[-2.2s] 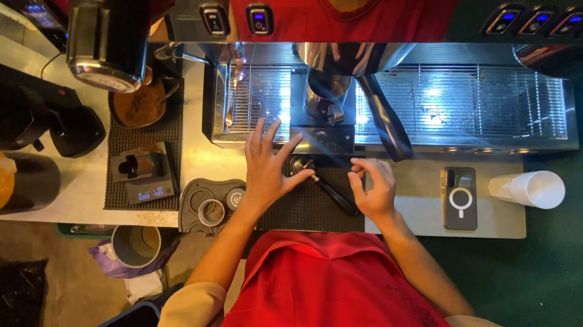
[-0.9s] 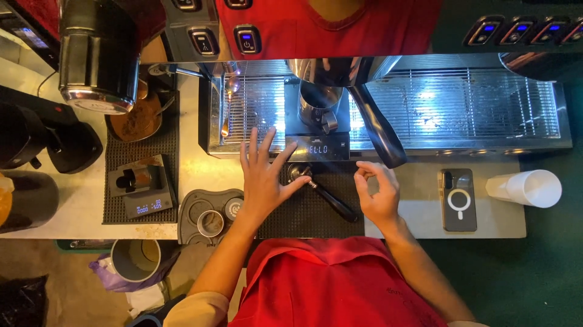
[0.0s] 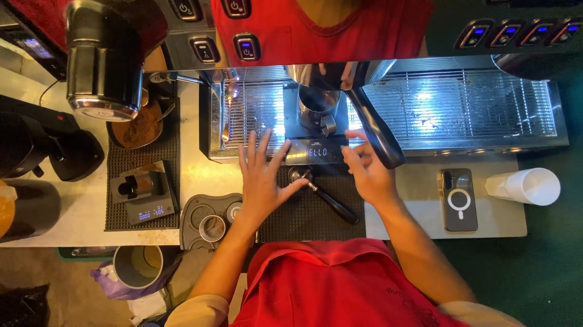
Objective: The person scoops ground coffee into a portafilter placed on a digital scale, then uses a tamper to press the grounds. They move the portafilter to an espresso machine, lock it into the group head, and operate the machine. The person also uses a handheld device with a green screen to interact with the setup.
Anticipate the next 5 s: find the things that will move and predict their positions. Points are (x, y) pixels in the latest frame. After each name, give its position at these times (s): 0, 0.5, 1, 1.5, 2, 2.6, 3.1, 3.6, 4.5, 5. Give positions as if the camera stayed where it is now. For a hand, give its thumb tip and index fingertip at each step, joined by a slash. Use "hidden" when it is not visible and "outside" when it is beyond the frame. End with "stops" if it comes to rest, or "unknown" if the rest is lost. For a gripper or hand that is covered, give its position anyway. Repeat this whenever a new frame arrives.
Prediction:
flat black digital scale: (316, 134) (316, 134) (333, 149) (379, 119) (379, 119) (389, 116) (422, 114) (414, 114) (383, 119) (383, 119)
small steel pitcher: (318, 109) (318, 107) (321, 103) (297, 106) (288, 109) stops
left hand: (309, 180)/(289, 141) (313, 165)/(281, 126) (344, 167)/(327, 142) (343, 197)/(338, 178) (348, 192)/(338, 164) (373, 168)/(340, 129) (399, 176)/(367, 134) (379, 182)/(370, 164) (308, 170)/(304, 162) (338, 179)/(330, 164)
right hand: (347, 148)/(346, 135) (332, 124)/(321, 137) (341, 117)/(332, 131) (312, 124)/(302, 139) (395, 157)/(393, 159) (416, 129)/(412, 126) (453, 130)/(458, 132) (446, 130)/(451, 128) (420, 151)/(428, 140) (413, 160)/(419, 146)

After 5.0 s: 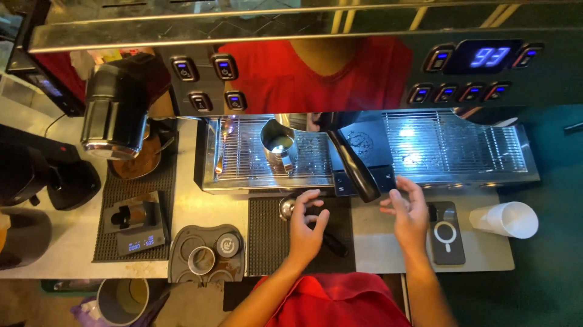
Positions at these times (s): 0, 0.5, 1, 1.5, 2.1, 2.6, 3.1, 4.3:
flat black digital scale: (363, 153) (363, 153) (361, 159) (365, 180) (322, 222) (268, 240) (139, 275) (81, 247)
left hand: (325, 209)/(317, 196) (328, 198)/(324, 175) (328, 197)/(325, 176) (334, 218)/(329, 196) (293, 261)/(292, 233) (246, 283)/(243, 255) (148, 326)/(134, 309) (64, 303)/(54, 300)
right hand: (395, 193)/(400, 179) (396, 195)/(388, 182) (392, 195)/(386, 177) (397, 213)/(390, 192) (356, 256)/(354, 235) (307, 269)/(304, 247) (190, 269)/(185, 256) (122, 284)/(122, 275)

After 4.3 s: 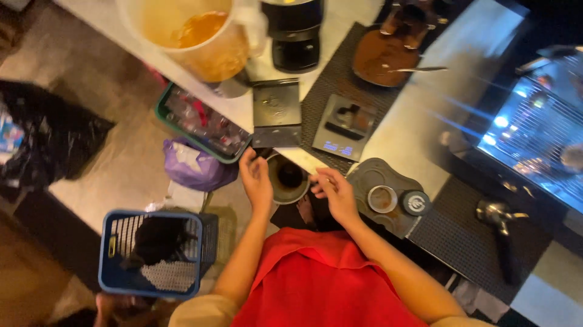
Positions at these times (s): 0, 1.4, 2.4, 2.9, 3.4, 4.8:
left hand: (264, 160)/(252, 150) (504, 267)/(522, 244) (524, 276)/(513, 241) (497, 260)/(491, 224) (501, 259)/(489, 222) (499, 255)/(489, 220)
right hand: (322, 177)/(319, 169) (555, 288)/outside (556, 287)/(582, 276) (556, 289)/(582, 278) (557, 289)/outside (558, 289)/outside

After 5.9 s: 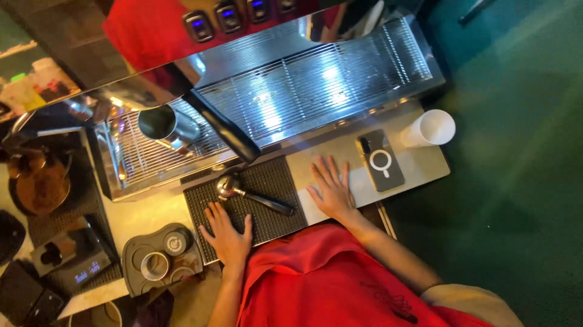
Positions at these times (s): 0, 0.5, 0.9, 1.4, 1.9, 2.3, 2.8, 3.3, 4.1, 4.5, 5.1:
digital scale with green screen: hidden (11, 285) (11, 285) (11, 285) (11, 285) outside (25, 312) (207, 214) (256, 107) (258, 113) (258, 113)
left hand: (249, 216)/(219, 203) (249, 214)/(220, 202) (250, 214)/(219, 202) (240, 219)/(214, 207) outside (25, 317)/(15, 315) outside (202, 277)/(192, 247) (253, 166)/(241, 155) (222, 212)/(206, 205) outside
right hand: (306, 188)/(312, 164) (307, 186)/(312, 162) (307, 187)/(312, 162) (292, 194)/(287, 179) (98, 297)/(94, 283) (5, 313)/(31, 278) (57, 321)/(66, 300) (249, 243)/(245, 219) (304, 136)/(307, 116) (253, 204)/(249, 194) (37, 323)/(37, 304)

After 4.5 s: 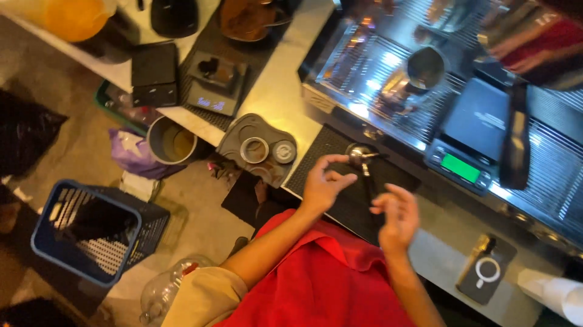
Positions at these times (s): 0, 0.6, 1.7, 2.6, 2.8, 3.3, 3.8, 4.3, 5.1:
flat black digital scale: (155, 74) (155, 74) (49, 85) outside outside hidden hidden hidden hidden
small steel pitcher: (414, 76) (414, 76) (414, 76) (414, 76) (414, 76) (414, 76) (414, 76) (414, 76) (456, 153)
left hand: (352, 175)/(344, 157) (127, 103)/(114, 97) (35, 119)/(39, 111) (17, 44)/(17, 38) (68, 83)/(80, 87) (236, 174)/(248, 163) (353, 190)/(365, 182) (366, 178)/(373, 175) (399, 184)/(401, 172)
right hand: (391, 199)/(391, 187) (163, 106)/(171, 93) (54, 90)/(60, 77) (21, 40)/(41, 42) (68, 88)/(72, 84) (271, 190)/(271, 182) (384, 220)/(388, 213) (408, 106)/(402, 107) (496, 184)/(480, 194)

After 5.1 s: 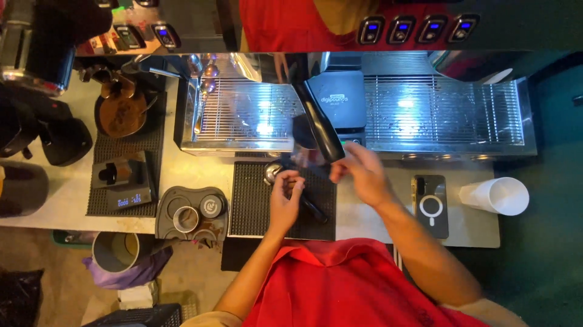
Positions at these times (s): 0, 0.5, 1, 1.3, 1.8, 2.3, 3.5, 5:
small steel pitcher: (309, 141) (339, 84) (274, 97) stops
digital scale with green screen: (338, 109) (338, 109) (338, 109) (322, 124) (279, 125) stops
left hand: (299, 182)/(296, 172) (310, 158)/(295, 134) (306, 157)/(299, 133) (295, 165)/(287, 139) (252, 167)/(245, 143) (252, 188)/(253, 183) (262, 202)/(260, 198) (223, 212)/(219, 207)
right hand: (339, 151)/(335, 165) (361, 103)/(355, 116) (373, 130)/(380, 115) (343, 143)/(348, 126) (294, 148)/(304, 124) (312, 188)/(312, 176) (287, 203)/(293, 185) (291, 203)/(293, 189)

